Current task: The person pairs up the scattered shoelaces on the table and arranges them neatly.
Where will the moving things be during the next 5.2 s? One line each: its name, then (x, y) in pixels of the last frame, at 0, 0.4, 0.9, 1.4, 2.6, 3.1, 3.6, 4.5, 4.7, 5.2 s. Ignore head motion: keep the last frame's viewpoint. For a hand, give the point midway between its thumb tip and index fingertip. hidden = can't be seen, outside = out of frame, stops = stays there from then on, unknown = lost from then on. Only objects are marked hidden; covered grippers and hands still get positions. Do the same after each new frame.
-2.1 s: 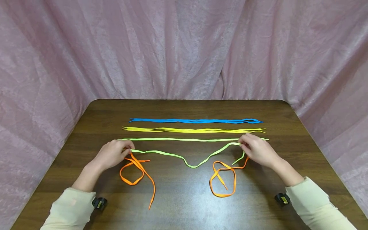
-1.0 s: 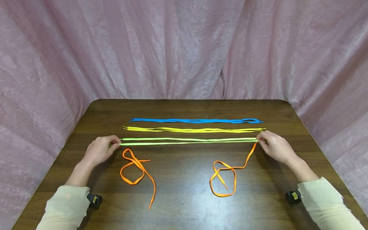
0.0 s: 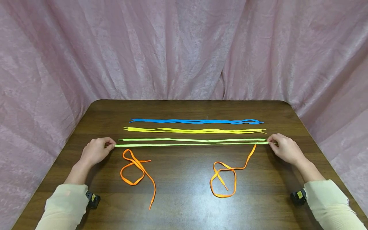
left hand: (114, 145) (115, 143) (117, 140) (118, 139) (120, 140) (131, 137) (147, 140) (172, 152) (178, 154) (196, 155)
right hand: (266, 143) (267, 142) (267, 140) (265, 139) (264, 140) (257, 142) (249, 151) stops

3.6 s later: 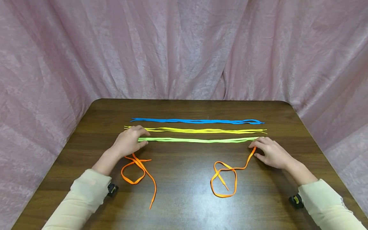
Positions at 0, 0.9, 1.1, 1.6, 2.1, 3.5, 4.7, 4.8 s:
orange shoelace: (222, 196) (222, 196) (222, 196) (222, 196) (222, 196) (221, 194) (205, 171) (202, 167)
left hand: (148, 139) (173, 152) (179, 153) (196, 155) (212, 160) (201, 159) (154, 146) (149, 146)

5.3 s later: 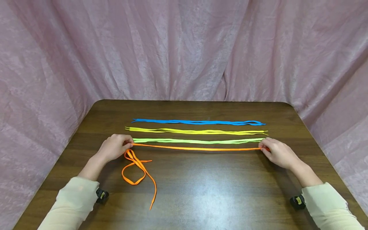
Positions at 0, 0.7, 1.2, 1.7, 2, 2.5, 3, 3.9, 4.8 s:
left hand: (132, 145) (119, 144) (118, 145) (117, 147) (116, 148) (118, 148) (120, 145) (128, 150) (128, 165)
right hand: (259, 149) (264, 147) (266, 147) (268, 148) (268, 150) (266, 150) (263, 149) (237, 148) (203, 163)

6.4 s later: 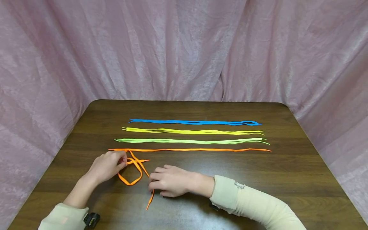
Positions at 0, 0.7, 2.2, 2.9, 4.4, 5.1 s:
orange shoelace: (134, 162) (134, 161) (144, 172) (153, 169) (181, 151) (188, 152)
left hand: (125, 164) (124, 163) (108, 158) (106, 156) (110, 154) (114, 152)
right hand: (154, 191) (155, 191) (191, 158) (218, 145) (253, 147) (260, 149)

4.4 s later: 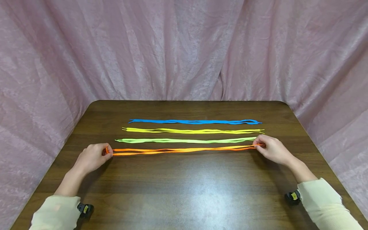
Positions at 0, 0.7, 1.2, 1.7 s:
orange shoelace: (181, 151) (188, 152) stops
right hand: (253, 146) (260, 147) (265, 148) (265, 150)

